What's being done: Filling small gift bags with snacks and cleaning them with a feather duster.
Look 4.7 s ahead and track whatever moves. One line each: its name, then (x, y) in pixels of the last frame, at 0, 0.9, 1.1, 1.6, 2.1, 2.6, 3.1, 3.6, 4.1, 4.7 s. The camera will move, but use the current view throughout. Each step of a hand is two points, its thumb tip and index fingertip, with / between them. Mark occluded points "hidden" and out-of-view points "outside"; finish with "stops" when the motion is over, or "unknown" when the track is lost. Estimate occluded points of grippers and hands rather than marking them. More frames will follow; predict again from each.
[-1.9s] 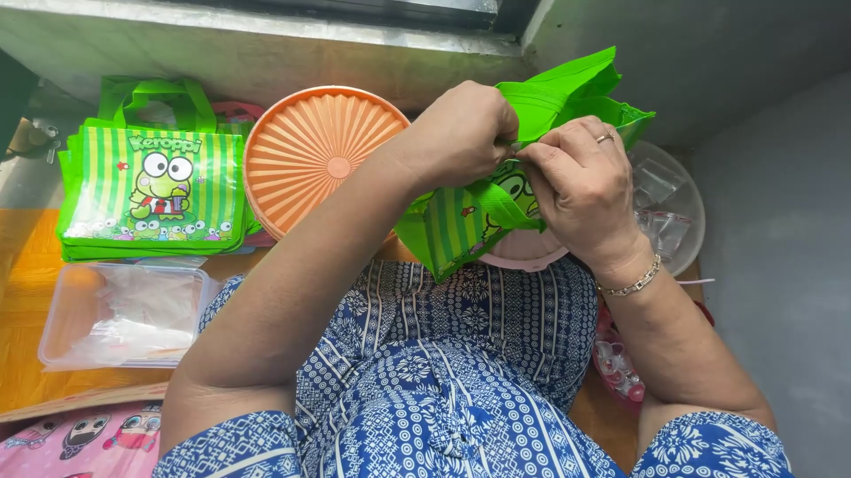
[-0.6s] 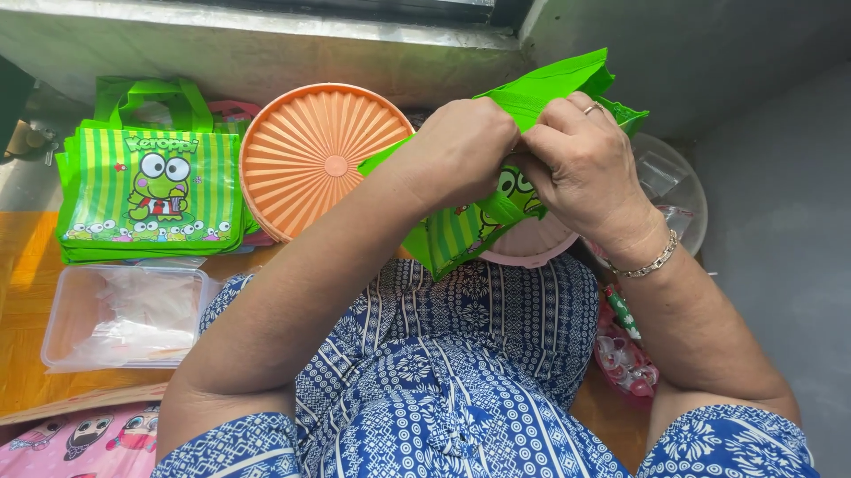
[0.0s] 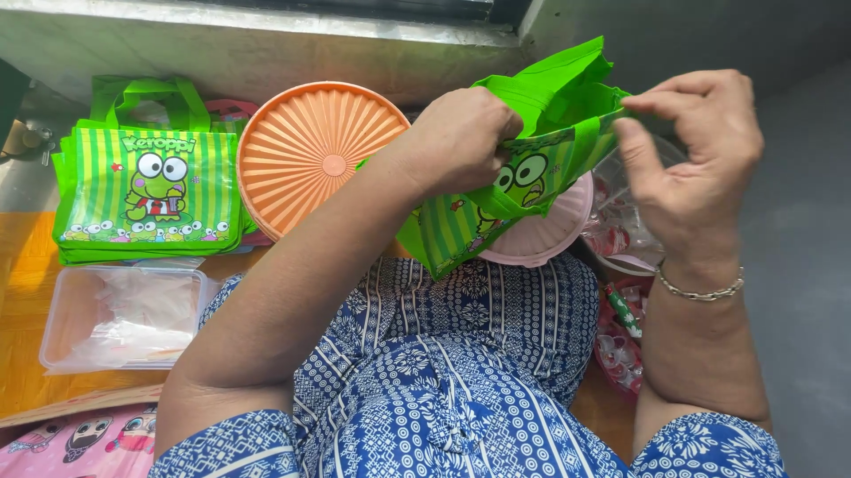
green Keroppi gift bag: (519, 166) (502, 143) (476, 136) (360, 117) (344, 115) (363, 127) (360, 152) (352, 164) (361, 164) (321, 142)
left hand: (490, 154)/(479, 149) (447, 98)/(468, 100) (416, 83)/(441, 80) (311, 76)/(311, 78) (64, 144)/(91, 109) (316, 188)/(286, 163) (274, 171)/(264, 151) (255, 179)/(264, 177) (280, 152)/(278, 132) (219, 155)/(212, 152)
right hand: (621, 113)/(629, 106) (547, 174)/(535, 143) (517, 165)/(511, 132) (416, 170)/(418, 132) (430, 171)/(424, 154) (464, 188)/(471, 130) (455, 191)/(442, 164) (453, 185)/(434, 139) (455, 165)/(439, 120) (455, 122)/(432, 92)

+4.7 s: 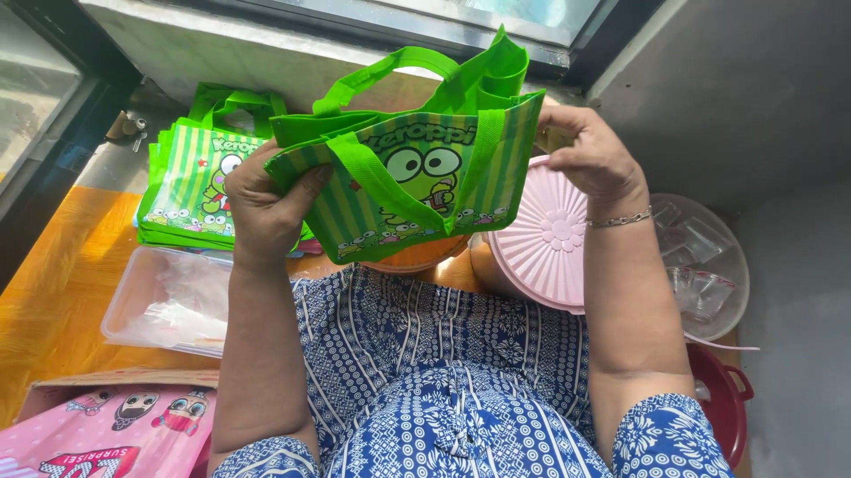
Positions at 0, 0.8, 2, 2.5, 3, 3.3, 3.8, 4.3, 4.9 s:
green Keroppi gift bag: (419, 166) (411, 186) (415, 180) (404, 161) (407, 170) (403, 168) (417, 167) stops
left hand: (331, 165)/(327, 161) (330, 202)/(318, 195) (320, 187)/(308, 166) (317, 133)/(307, 128) (323, 163)/(314, 156) (318, 153)/(306, 140) (329, 157)/(314, 142) (325, 165)/(326, 162) (320, 164)/(317, 166)
right hand: (543, 165)/(521, 137) (505, 185)/(504, 168) (525, 165)/(518, 145) (497, 148)/(511, 138) (491, 174)/(540, 93) (477, 174)/(484, 158) (506, 166)/(512, 153) (473, 225)/(482, 173) (487, 199)/(492, 184)

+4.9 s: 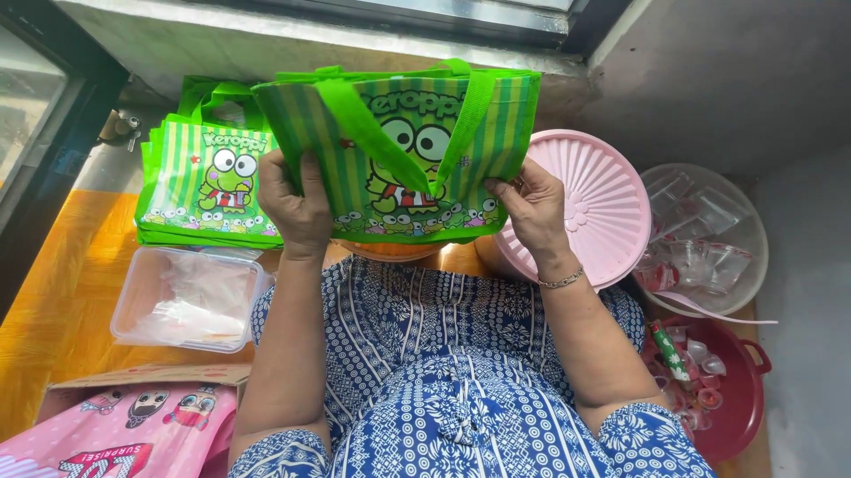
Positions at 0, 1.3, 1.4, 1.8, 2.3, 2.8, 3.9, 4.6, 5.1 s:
green Keroppi gift bag: (403, 153) (405, 174) (407, 180) (416, 180) (423, 190) (431, 220) (437, 246) (423, 243) (437, 240)
left hand: (304, 155)/(302, 157) (343, 212)/(336, 184) (346, 214)/(340, 186) (352, 217)/(335, 174) (370, 212)/(375, 183) (386, 232)/(367, 240) (397, 230)/(388, 217) (382, 204)/(413, 181) (396, 246)/(387, 162)
right hand: (481, 182)/(485, 166) (462, 206)/(469, 189) (460, 213)/(470, 190) (483, 218)/(506, 184) (494, 142)/(478, 133) (526, 210)/(480, 174) (555, 280)/(538, 284) (481, 267)/(482, 251) (539, 215)/(566, 162)

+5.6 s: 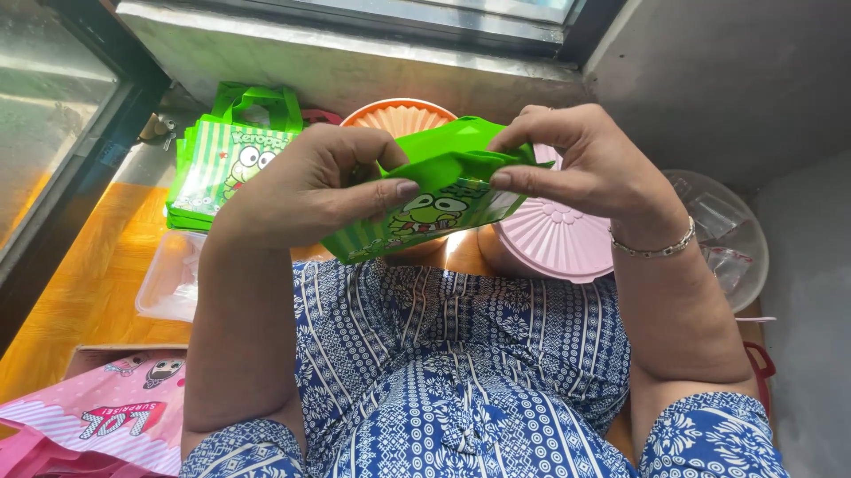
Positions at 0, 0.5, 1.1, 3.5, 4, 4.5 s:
green Keroppi gift bag: (428, 193) (429, 191) (429, 181) (423, 190) stops
brown feather duster with green handle: (668, 335) (668, 335) (668, 335) (668, 335) (643, 306) (647, 301)
left hand: (414, 191)/(404, 200) (422, 167)/(382, 196) (392, 156)/(405, 134) (385, 194)/(354, 174) (386, 173)/(387, 159) (390, 167)/(397, 156)
right hand: (497, 181)/(488, 154) (519, 153)/(485, 159) (546, 79)/(534, 105) outside (651, 319)/(657, 318) (639, 307)/(647, 312)

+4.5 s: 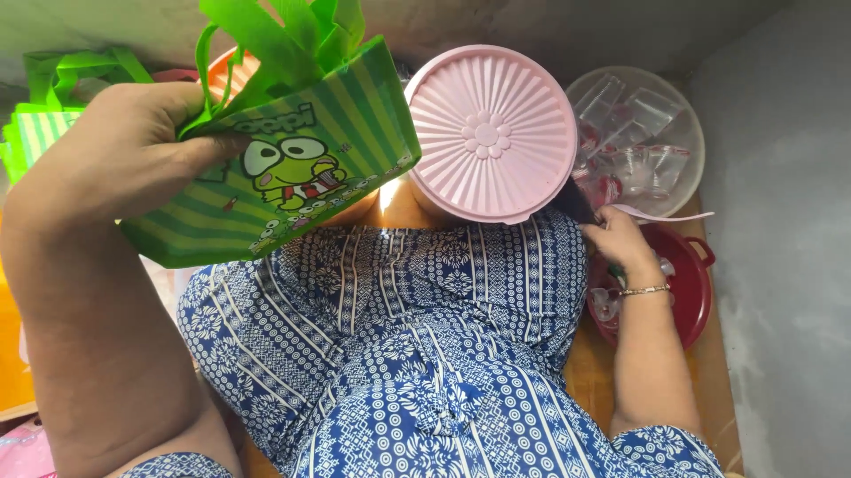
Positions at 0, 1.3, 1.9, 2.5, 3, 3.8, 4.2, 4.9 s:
green Keroppi gift bag: (286, 157) (146, 91) (160, 94) (176, 102) (162, 106) (162, 65) (257, 105) (220, 99)
brown feather duster with green handle: (588, 219) (368, 177) (383, 133) (256, 158) (378, 162) (417, 164) (521, 118) (435, 165)
left hand: (236, 142)/(247, 125) (52, 56)/(78, 39) (79, 78)/(86, 85) (106, 90)/(99, 99) (115, 130)/(59, 130) (147, 70)/(149, 40) (125, 13)/(135, 35) (149, 14)/(143, 8)
right hand: (582, 226)/(590, 230) (415, 235)/(390, 202) (437, 227)/(410, 180) (400, 261)/(368, 223) (427, 235)/(418, 209) (467, 235)/(460, 202) (541, 224)/(541, 186) (483, 251)/(473, 209)

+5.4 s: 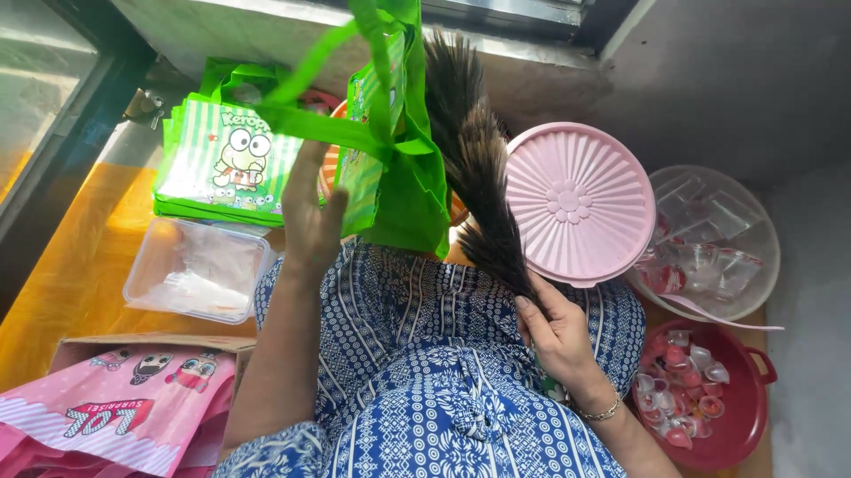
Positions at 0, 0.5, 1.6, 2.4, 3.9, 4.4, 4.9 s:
green Keroppi gift bag: (392, 146) (389, 149) (374, 133) (350, 120) (358, 117) (343, 130) (335, 127)
brown feather duster with green handle: (489, 206) (498, 159) (387, 139) (365, 191) (346, 175) (397, 163) (450, 190)
left hand: (330, 200)/(325, 135) (380, 222)/(337, 175) (366, 205)/(376, 196) (288, 193)/(317, 177) (294, 155)/(291, 131) (262, 158)/(275, 165) (269, 153)/(279, 154)
right hand: (523, 299)/(516, 263) (428, 269)/(448, 222) (415, 259)/(408, 251) (460, 284)/(439, 250) (467, 272)/(439, 240) (474, 268)/(459, 227) (518, 288)/(505, 241)

